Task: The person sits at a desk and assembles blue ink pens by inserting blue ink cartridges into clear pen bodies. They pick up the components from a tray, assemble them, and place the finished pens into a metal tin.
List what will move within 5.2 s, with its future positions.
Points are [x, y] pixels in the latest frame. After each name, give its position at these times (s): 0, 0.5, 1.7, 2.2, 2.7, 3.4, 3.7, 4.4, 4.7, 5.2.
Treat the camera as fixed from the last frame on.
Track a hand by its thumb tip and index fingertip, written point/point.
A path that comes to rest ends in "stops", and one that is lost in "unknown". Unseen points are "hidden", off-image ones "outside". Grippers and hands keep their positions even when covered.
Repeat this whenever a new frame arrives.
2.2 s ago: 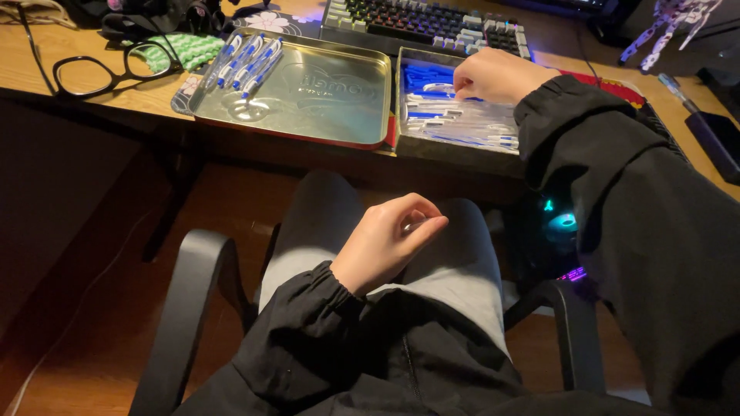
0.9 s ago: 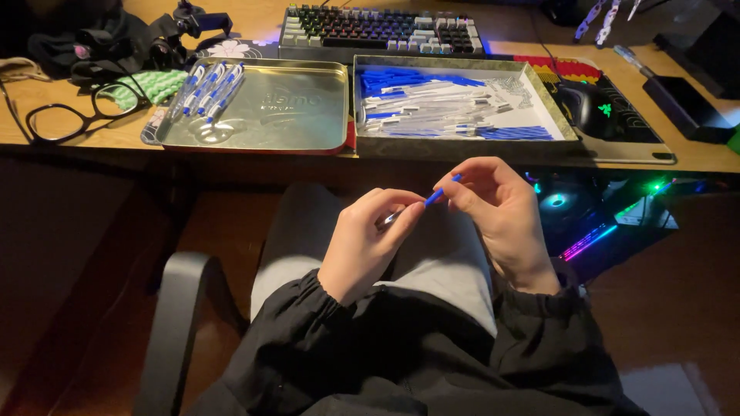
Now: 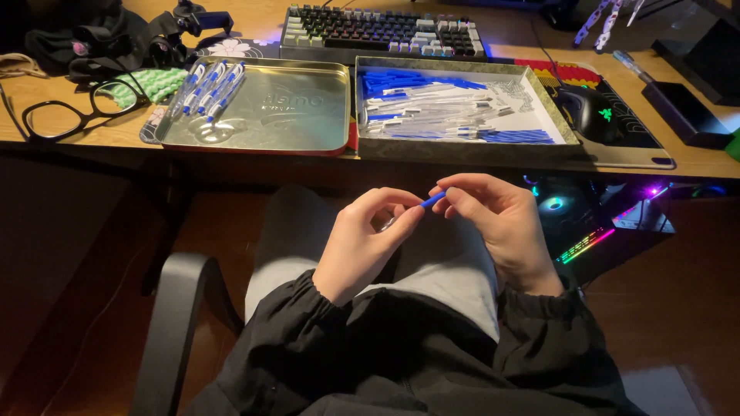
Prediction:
clear pen body with white clip: [390, 222] [387, 224] [375, 227] [381, 223] [390, 226] [407, 225] [411, 226] [395, 205] [407, 230] [415, 231]
blue pen plunger: [436, 199] [453, 190] [432, 218] [433, 204] [426, 212] [462, 213] [447, 220] [437, 195] hidden hidden
left hand: [420, 212]/[420, 202] [419, 210]/[420, 201] [424, 231]/[424, 221] [420, 215]/[420, 206] [427, 221]/[425, 210] [416, 229]/[423, 223] [414, 235]/[418, 233] [408, 215]/[396, 206] [421, 237]/[410, 231] [432, 239]/[426, 225]
right hand: [444, 191]/[437, 181] [466, 173]/[456, 170] [431, 211]/[432, 209] [448, 193]/[442, 192] [429, 205]/[423, 202] [435, 198]/[441, 151] [412, 217]/[425, 158] [498, 170]/[483, 139] [422, 220]/[423, 161] [437, 215]/[425, 164]

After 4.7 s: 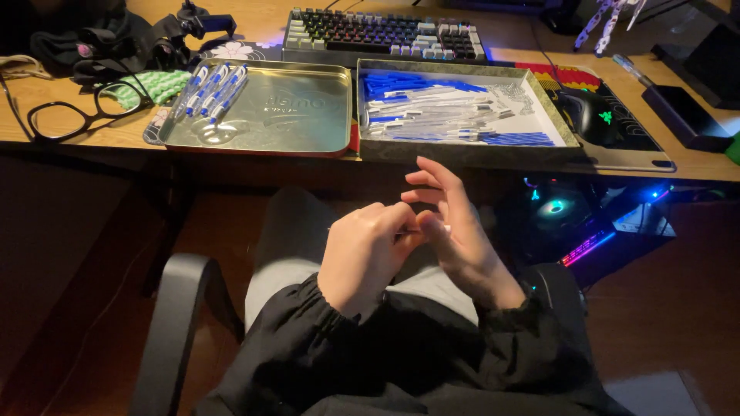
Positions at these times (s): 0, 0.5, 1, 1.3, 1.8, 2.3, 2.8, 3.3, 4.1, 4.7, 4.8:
clear pen body with white clip: [407, 231] [415, 231] [415, 222] [413, 211] [416, 218] [423, 230] [424, 234] [416, 232] [248, 109] [260, 96] hidden
blue pen plunger: hidden hidden hidden [445, 207] hidden hidden hidden hidden [273, 89] hidden hidden
left hand: [421, 238]/[410, 232] [432, 239]/[426, 226] [431, 233]/[427, 224] [418, 223]/[412, 214] [428, 226]/[420, 219] [433, 243]/[425, 243] [431, 246]/[424, 246] [430, 244]/[423, 245] [237, 118]/[247, 108] [238, 110]/[246, 123] [242, 105]/[242, 117]
right hand: [422, 220]/[423, 162] [436, 216]/[425, 165] [441, 212]/[442, 150] [475, 187]/[466, 143] [461, 197]/[451, 149] [423, 216]/[439, 153] [420, 215]/[410, 175] [419, 220]/[426, 159] [478, 176]/[472, 149] [470, 183]/[458, 166] [476, 182]/[461, 166]

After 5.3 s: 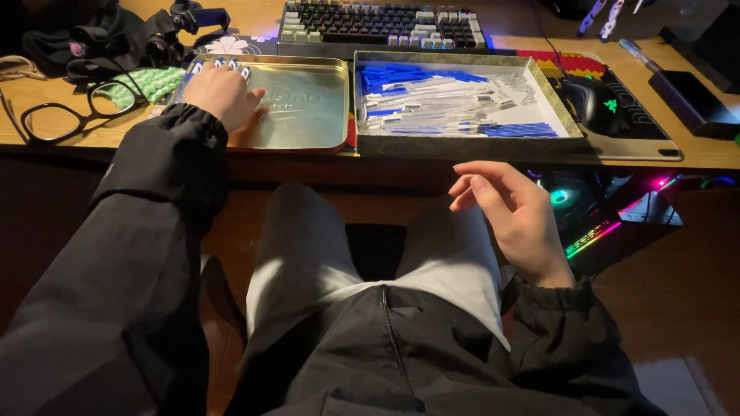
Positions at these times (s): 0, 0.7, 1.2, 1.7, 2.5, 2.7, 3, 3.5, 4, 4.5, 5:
clear pen body with white clip: hidden hidden hidden hidden [451, 161] [443, 176] [400, 167] hidden hidden hidden [399, 269]
left hand: [263, 89]/[226, 113] [278, 80]/[237, 103] [403, 128]/[401, 117] [392, 115]/[390, 119] [426, 186]/[420, 168] [409, 191]/[403, 171] [359, 161]/[365, 149] [392, 185]/[408, 206] [396, 271]/[382, 282] [377, 285]/[376, 288] [404, 269]/[398, 279]
right hand: [473, 180]/[456, 173] [474, 181]/[454, 180] [479, 132]/[466, 129] [468, 173]/[449, 171] [462, 178]/[445, 177] [460, 178]/[446, 182] [488, 158]/[470, 157] [510, 106]/[511, 105] [531, 89]/[526, 81] [511, 85]/[510, 93] [502, 95]/[510, 102]

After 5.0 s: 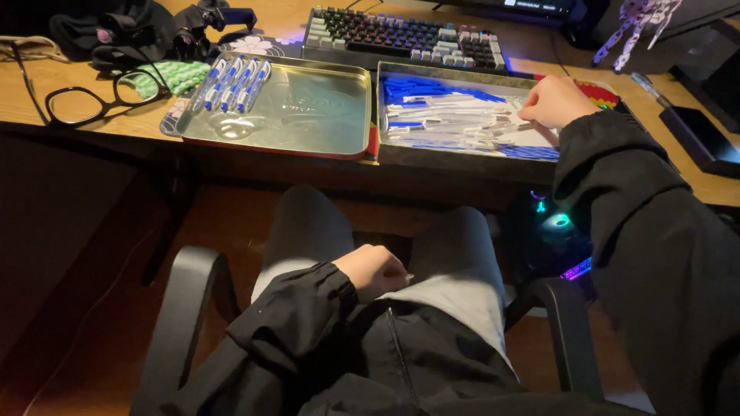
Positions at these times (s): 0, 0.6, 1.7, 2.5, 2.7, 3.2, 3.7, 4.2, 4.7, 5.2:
clear pen body with white clip: [406, 278] [406, 276] [430, 227] [429, 232] [426, 220] [420, 217] [420, 222] [420, 220] [422, 222] [427, 218]
left hand: [411, 279]/[403, 288] [405, 279]/[404, 283] [416, 192]/[414, 199] [446, 242]/[445, 235] [426, 232]/[425, 222] [419, 229]/[419, 217] [417, 230]/[418, 222] [418, 229]/[420, 218] [419, 231]/[423, 222] [430, 227]/[430, 226]
right hand: [517, 114]/[524, 122] [515, 107]/[518, 111] [456, 208]/[450, 202] [450, 206]/[446, 202] [467, 194]/[458, 192] [464, 211]/[452, 211] [466, 208]/[456, 214] [467, 207]/[457, 210] [482, 191]/[463, 195] [533, 153]/[529, 156]

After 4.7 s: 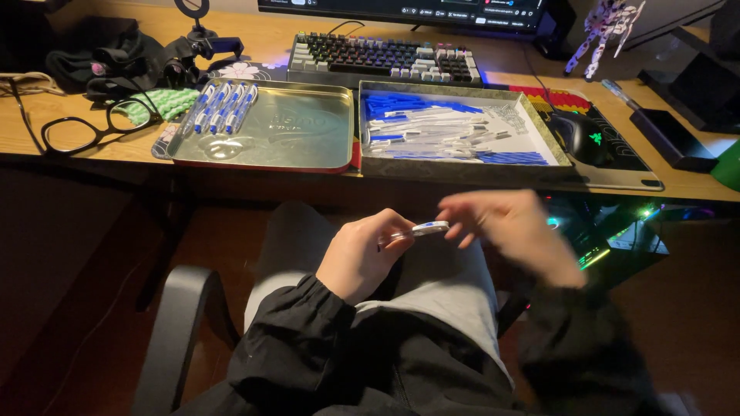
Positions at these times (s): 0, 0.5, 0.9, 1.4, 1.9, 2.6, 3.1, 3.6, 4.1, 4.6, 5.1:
clear pen body with white clip: [407, 233] [410, 229] [413, 231] [404, 222] [399, 227] [400, 229] [402, 232] [401, 230] [384, 202] [376, 204] [370, 200]
thin blue ink cartridge: hidden hidden [516, 159] [563, 188] [487, 185] [492, 179] [470, 187] [468, 190] [400, 185] hidden hidden
left hand: [405, 242]/[408, 234] [414, 238]/[414, 236] [415, 247]/[416, 232] [412, 234]/[415, 213] [405, 234]/[424, 201] [410, 236]/[419, 212] [414, 238]/[423, 214] [412, 236]/[424, 212] [391, 206]/[395, 190] [388, 207]/[391, 190] [383, 205]/[384, 187]
right hand: [460, 201]/[444, 205] [510, 163]/[507, 165] [510, 157]/[508, 155] [543, 174]/[537, 157] [471, 189]/[454, 189] [484, 182]/[465, 190] [454, 193]/[448, 186] [458, 191]/[451, 188] [472, 125]/[456, 117] [396, 119]/[400, 117] [410, 113]/[408, 112]

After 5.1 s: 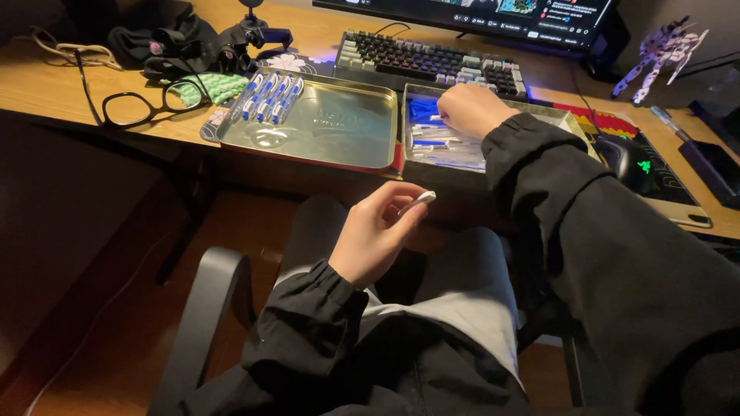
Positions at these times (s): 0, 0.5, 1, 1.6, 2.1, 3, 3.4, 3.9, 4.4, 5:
clear pen body with white clip: [410, 205] [409, 205] [414, 211] [416, 214] [412, 211] [434, 232] [433, 234] [425, 234] stops
blue pen plunger: hidden hidden hidden hidden [506, 93] [488, 213] [484, 219] [468, 221] [468, 226] [466, 226]
left hand: [424, 211]/[426, 193] [418, 210]/[423, 193] [428, 213]/[429, 209] [430, 217]/[431, 213] [426, 214]/[427, 209] [459, 231]/[460, 216] [461, 233]/[460, 223] [454, 228]/[450, 220] stops
right hand: [449, 121]/[447, 119] [450, 120]/[448, 115] [527, 103]/[517, 114] [519, 120]/[521, 126] [518, 105]/[513, 110] [475, 216]/[476, 205] [466, 228]/[464, 219] [483, 218]/[475, 208] [482, 217]/[472, 217] [481, 220]/[472, 214]

